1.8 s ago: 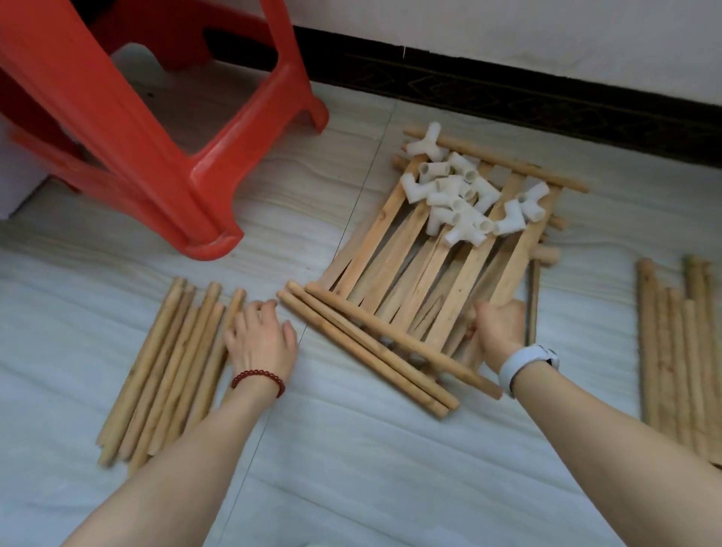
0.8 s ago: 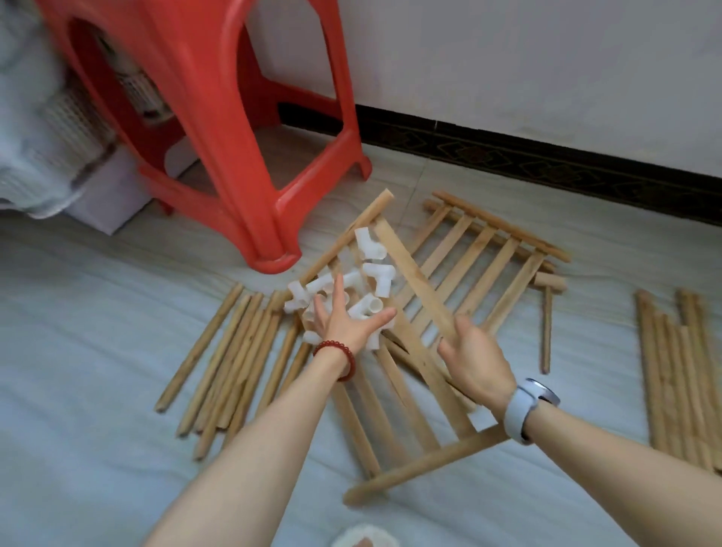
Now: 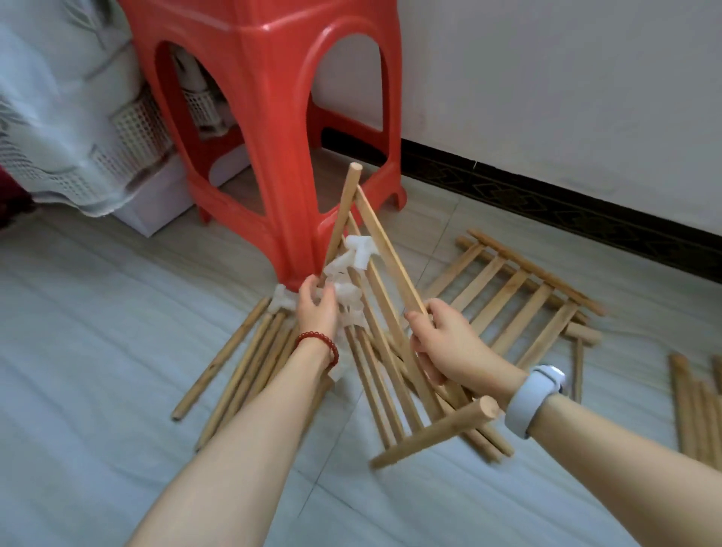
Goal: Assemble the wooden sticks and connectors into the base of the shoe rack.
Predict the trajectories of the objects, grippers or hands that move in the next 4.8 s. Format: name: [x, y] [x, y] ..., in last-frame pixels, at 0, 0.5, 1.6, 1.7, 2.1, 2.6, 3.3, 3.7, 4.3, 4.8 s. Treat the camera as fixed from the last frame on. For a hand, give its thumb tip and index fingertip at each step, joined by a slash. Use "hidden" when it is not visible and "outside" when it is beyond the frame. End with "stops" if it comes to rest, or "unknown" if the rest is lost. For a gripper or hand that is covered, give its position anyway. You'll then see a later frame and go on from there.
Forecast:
slatted wooden shelf panel: [389, 333] [360, 323] [513, 394] [524, 405] [513, 402] [510, 388] [495, 400] [653, 360] outside outside
white three-way plastic connector: hidden hidden hidden hidden [367, 384] [378, 387] [380, 420] [387, 275] [534, 395] [556, 405]
pile of white plastic connectors: [338, 288] [332, 340] stops
left hand: [329, 279]/[314, 273] [323, 281]/[311, 262] [338, 410]/[368, 391] [337, 405]/[357, 386] [373, 374]/[371, 370] [365, 377]/[377, 392] [363, 371]/[391, 415] [406, 253]/[409, 266] [585, 353]/[583, 386] [605, 337]/[592, 395]
right hand: [406, 308]/[405, 321] [385, 304]/[372, 310] [576, 459]/[566, 458] [585, 451]/[577, 465] [575, 455]/[562, 472] [512, 458]/[507, 446] [455, 490]/[469, 471] [527, 372]/[522, 371] outside outside

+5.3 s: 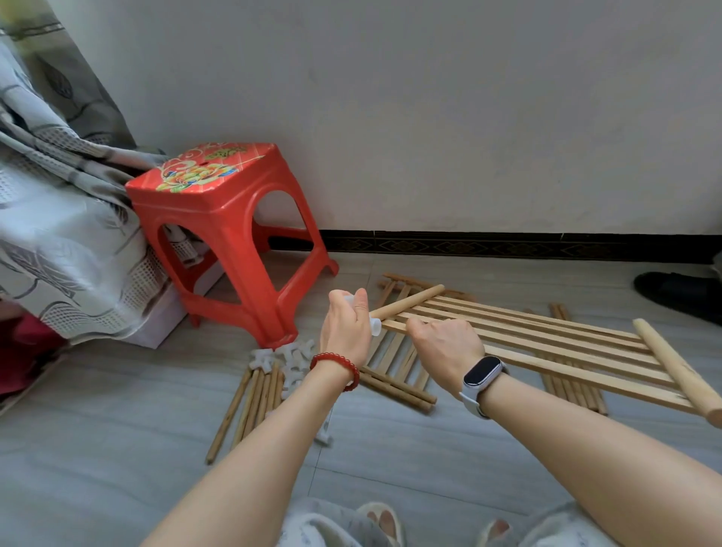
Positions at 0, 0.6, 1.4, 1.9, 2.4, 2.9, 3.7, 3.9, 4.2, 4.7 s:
slatted wooden shelf panel: [541, 344] [523, 356] [479, 416] [484, 419] [479, 351] [430, 365] [426, 365] stops
white three-way plastic connector: [368, 321] [381, 317] [374, 370] [381, 383] [367, 303] [368, 432] stops
white three-way plastic connector: [324, 435] [324, 435] [324, 435] [324, 435] [324, 435] [366, 425] [445, 405] [482, 402] [538, 428] [513, 414]
left hand: [357, 286]/[354, 301] [392, 299]/[398, 321] [364, 351]/[371, 353] [371, 357]/[382, 356] [316, 300]/[325, 308] [319, 423]/[318, 413] [436, 396]/[442, 381] [448, 395]/[450, 382] [438, 413]/[448, 402] [459, 416]/[451, 404]
right hand: [427, 324]/[417, 325] [424, 339]/[420, 336] [402, 407]/[416, 402] [414, 412]/[435, 409] [412, 336]/[424, 338] [422, 410]/[395, 392] [449, 394]/[443, 398] [495, 402]/[488, 405] [552, 429]/[553, 435] [528, 419]/[525, 418]

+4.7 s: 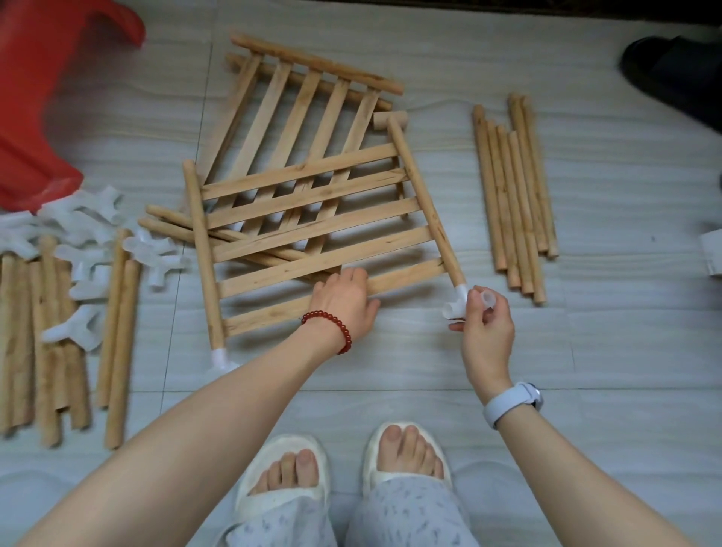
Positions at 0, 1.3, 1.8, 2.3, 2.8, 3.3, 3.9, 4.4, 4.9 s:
slatted wooden shelf panel: [322, 228] [302, 253] [300, 249] [323, 300] [319, 319] [323, 316] [332, 317] stops
white three-way plastic connector: [465, 303] hidden hidden [449, 423] stops
white three-way plastic connector: [160, 266] [160, 266] [160, 266] [160, 266] [171, 252] [182, 248] [277, 222] [210, 203] [192, 184]
left hand: [375, 291]/[364, 273] [344, 296]/[353, 287] [192, 270]/[190, 263] [192, 290]/[196, 289] [155, 253]/[148, 240] [172, 242]/[165, 230] [210, 252]/[192, 232] [200, 254]/[197, 227] [201, 256]/[192, 221]
right hand: [474, 289]/[471, 292] [414, 290]/[407, 274] [293, 286]/[285, 262] [315, 312]/[298, 296] [299, 301]/[294, 293] [290, 268]/[280, 260] [292, 217]/[285, 215] [225, 187]/[216, 185] [209, 167]/[196, 166]

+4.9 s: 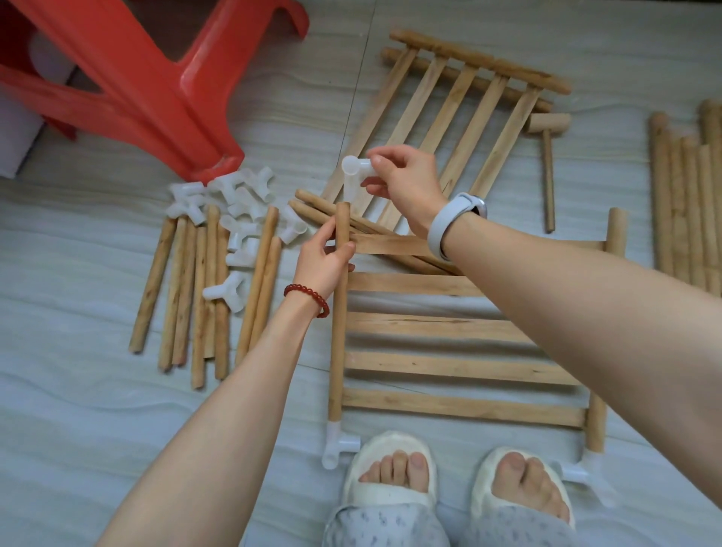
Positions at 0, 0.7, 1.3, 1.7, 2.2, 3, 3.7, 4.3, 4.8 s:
slatted wooden shelf panel: [468, 329] [472, 328] [468, 328] [462, 327] [464, 323] [456, 324] [454, 325] [456, 327] [457, 330]
white three-way plastic connector: [355, 174] [342, 193] [351, 203] stops
white three-way plastic connector: [291, 226] [287, 218] [283, 211] [298, 224] [359, 218] [626, 189] [598, 196] [598, 195] [611, 192]
left hand: [350, 243]/[345, 208] [342, 173]/[354, 211] [302, 217]/[305, 220] [307, 234]/[283, 196] [353, 213]/[351, 209] [502, 264]/[501, 230] [506, 246]/[508, 241] stops
right hand: [377, 159]/[367, 157] [376, 188]/[366, 174] [392, 243]/[392, 230] [410, 248]/[395, 227] [420, 232]/[409, 215] [620, 196]/[626, 173] [599, 156]/[585, 177] [615, 175]/[591, 178] [624, 178]/[603, 178]

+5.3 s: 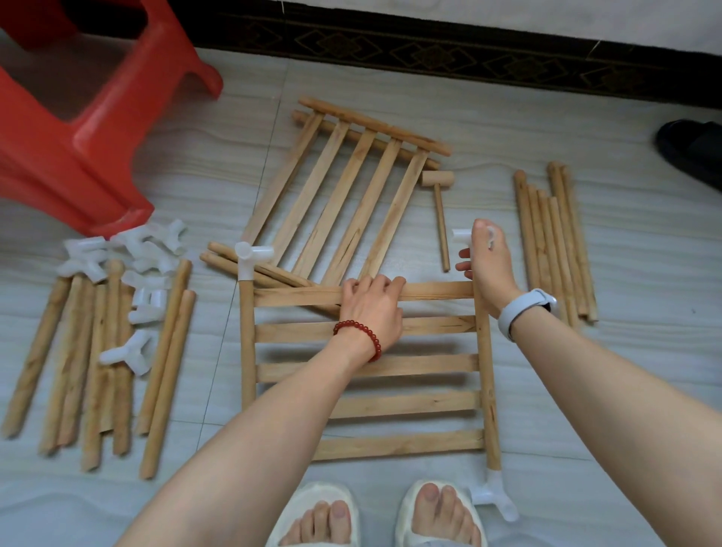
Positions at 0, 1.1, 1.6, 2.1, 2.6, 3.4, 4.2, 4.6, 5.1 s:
slatted wooden shelf panel: [367, 367] [367, 365] [373, 366] [374, 365] [408, 393] outside [436, 537] outside outside
white three-way plastic connector: [249, 257] [249, 257] [249, 257] [263, 253] [263, 222] [156, 379] [132, 379] [133, 407] [135, 447]
white three-way plastic connector: [470, 237] [465, 244] [465, 244] [465, 244] [465, 244] [465, 244] [465, 244] [614, 300] [611, 306]
round wooden stick: [528, 237] [531, 236] [540, 198] [362, 235] [393, 201] hidden hidden hidden hidden
left hand: [397, 302]/[402, 278] [389, 308]/[385, 280] [346, 278]/[347, 256] [268, 235]/[271, 243] [253, 203]/[279, 204] [155, 340]/[175, 318] [148, 291]/[141, 363] [308, 281]/[288, 325] [556, 341]/[507, 313]
right hand: [478, 221]/[470, 222] [524, 303]/[537, 285] [515, 269]/[517, 273] [400, 283]/[406, 280] [446, 248]/[439, 230] [498, 347]/[476, 314] [387, 334]/[381, 320] outside outside

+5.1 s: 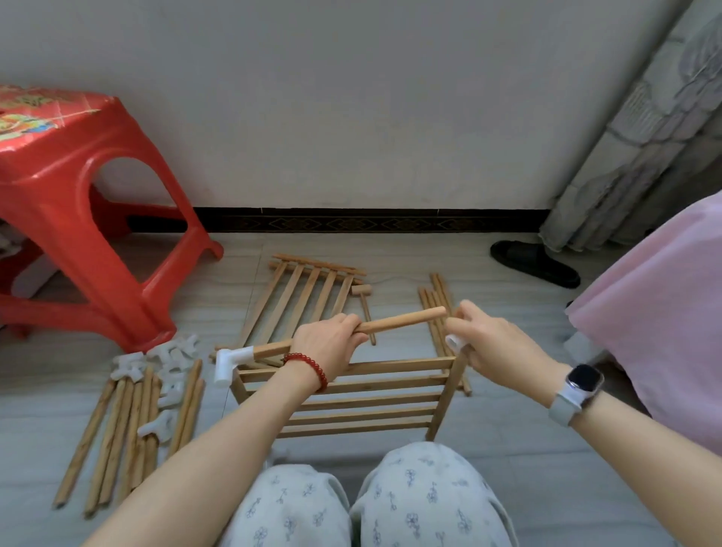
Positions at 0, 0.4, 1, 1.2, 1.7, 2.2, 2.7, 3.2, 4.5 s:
slatted wooden shelf panel: [350, 395] [353, 403] [348, 405] [336, 404] [332, 366] [385, 379] [389, 375] [391, 374] [404, 374]
white three-way plastic connector: [230, 362] [228, 369] [221, 366] [176, 412] [243, 420] [298, 427] [303, 424] [306, 423] [317, 417]
white three-way plastic connector: [456, 342] [461, 312] [449, 315] [424, 310] [360, 248] [300, 339] [304, 355] [311, 349] hidden
round wooden stick: [350, 332] [351, 335] [341, 335] [298, 355] [294, 372] [290, 388] [292, 392] [297, 390] [306, 388]
left hand: [365, 327]/[355, 325] [366, 329]/[357, 331] [361, 326]/[355, 329] [408, 317]/[406, 301] [349, 246]/[357, 250] [279, 323]/[283, 335] [283, 319]/[296, 321] [280, 323]/[296, 320] [298, 306]/[306, 317]
right hand: [454, 339]/[447, 343] [472, 317]/[458, 317] [456, 296]/[439, 288] [450, 284]/[439, 264] [387, 307]/[380, 303] [315, 354]/[326, 344] [320, 347]/[333, 338] [322, 351]/[328, 336] [336, 345]/[336, 346]

